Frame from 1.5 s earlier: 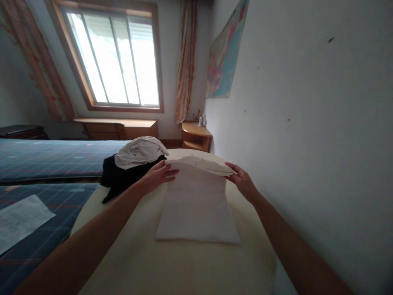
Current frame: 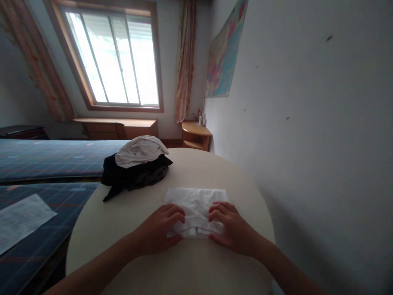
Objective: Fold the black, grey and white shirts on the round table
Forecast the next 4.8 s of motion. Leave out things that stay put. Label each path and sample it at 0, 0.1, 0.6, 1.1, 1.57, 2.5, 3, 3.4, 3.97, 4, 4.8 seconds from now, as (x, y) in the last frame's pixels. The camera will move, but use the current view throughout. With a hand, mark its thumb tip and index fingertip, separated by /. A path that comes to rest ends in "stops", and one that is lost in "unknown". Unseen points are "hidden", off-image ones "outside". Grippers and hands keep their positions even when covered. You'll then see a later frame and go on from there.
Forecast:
white shirt: (196, 210) (197, 207) (198, 205) (197, 205) (196, 209) (197, 211) (197, 210) (220, 184) (232, 170) stops
left hand: (178, 235)/(182, 225) (185, 238)/(191, 229) (192, 231)/(194, 233) (185, 228)/(187, 226) (186, 212)/(185, 218) unknown
right hand: (213, 236)/(211, 224) (205, 238)/(202, 227) (201, 234)/(200, 235) (199, 235)/(193, 220) (189, 213)/(190, 195) (182, 215)/(183, 197) (181, 238)/(174, 218) (200, 186)/(201, 177) (213, 164)/(217, 161) (213, 164)/(218, 161) (201, 187)/(206, 179)

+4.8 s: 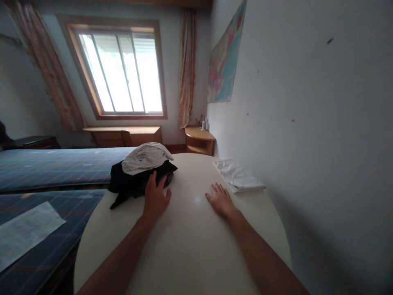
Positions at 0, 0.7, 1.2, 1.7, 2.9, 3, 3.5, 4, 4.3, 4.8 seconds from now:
white shirt: (147, 157) (149, 157) (186, 193) (193, 207) (190, 210) (190, 211) (191, 214) (201, 210) (200, 214) (199, 215)
left hand: (167, 189)/(165, 178) (151, 182)/(145, 168) (190, 214)/(196, 201) (189, 210)/(194, 203) (172, 188)/(174, 188) (172, 188)/(174, 187) (183, 194)/(186, 195) (197, 211)/(199, 199) (185, 195)/(185, 195) (195, 212)/(194, 203)
right hand: (207, 194)/(212, 185) (208, 203)/(211, 192) (204, 209)/(206, 189) (214, 197)/(210, 197) (199, 210)/(204, 213) (198, 209)/(204, 218) (196, 201)/(196, 192) (206, 190)/(208, 194) (213, 185)/(213, 187) (201, 205)/(199, 194)

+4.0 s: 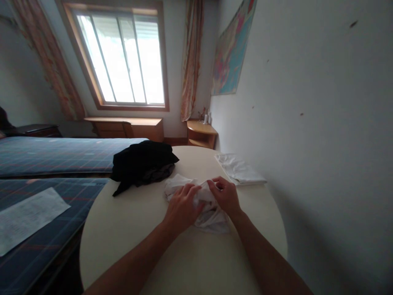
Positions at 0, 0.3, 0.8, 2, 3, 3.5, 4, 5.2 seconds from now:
white shirt: (201, 201) (201, 204) (200, 205) (210, 222) (198, 203) (201, 189) (200, 192) (187, 214)
left hand: (198, 201)/(200, 190) (186, 185)/(187, 185) (196, 202)/(195, 193) (203, 233)/(207, 214) (180, 200)/(178, 185) (173, 180)/(171, 174) (175, 190)/(181, 191) (171, 180)/(171, 176)
right hand: (208, 181)/(209, 185) (215, 176)/(214, 179) (202, 195)/(200, 185) unknown

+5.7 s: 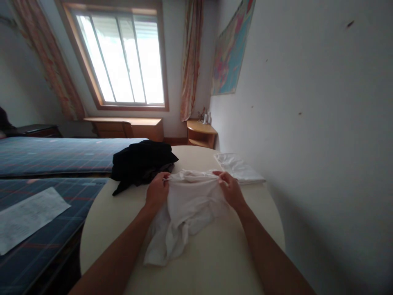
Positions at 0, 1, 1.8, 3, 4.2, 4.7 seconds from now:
white shirt: (189, 207) (193, 225) (192, 227) (192, 230) stops
left hand: (165, 182)/(170, 175) (187, 194)/(187, 192) (172, 192)/(174, 183) (174, 182)/(175, 183) (184, 187)/(186, 187) (169, 175)/(169, 175)
right hand: (217, 180)/(218, 183) (210, 188)/(212, 196) (218, 181)/(215, 187) (218, 183)/(219, 181) (205, 183)/(203, 181) (214, 187)/(212, 185)

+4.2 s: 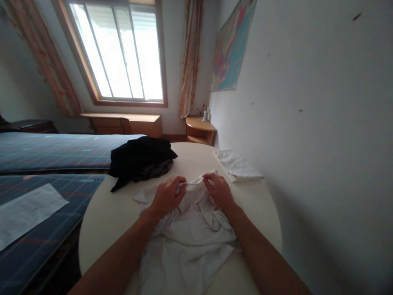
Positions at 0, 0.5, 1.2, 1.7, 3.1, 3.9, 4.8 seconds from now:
white shirt: (190, 229) (189, 226) (189, 223) (190, 226) (191, 211) (194, 194) (194, 186)
left hand: (183, 184)/(185, 183) (168, 172)/(168, 172) (154, 171)/(158, 168) (180, 193)/(178, 190) (175, 195)/(171, 187) (181, 188)/(180, 187) (187, 190)/(188, 189)
right hand: (205, 179)/(202, 178) (213, 184)/(211, 182) (222, 178)/(220, 174) (210, 193)/(210, 190) (212, 184)/(216, 167) (231, 172)/(229, 166) (208, 190)/(204, 190)

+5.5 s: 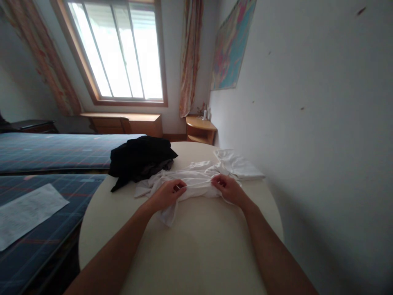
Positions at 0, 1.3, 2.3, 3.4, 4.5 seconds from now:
left hand: (185, 188)/(186, 189) (163, 175)/(162, 176) (167, 175)/(169, 172) (172, 178)/(168, 179) (169, 175)/(170, 172)
right hand: (212, 182)/(211, 182) (218, 177)/(217, 180) (234, 170)/(230, 167) (225, 172)/(226, 171) (242, 166)/(242, 164)

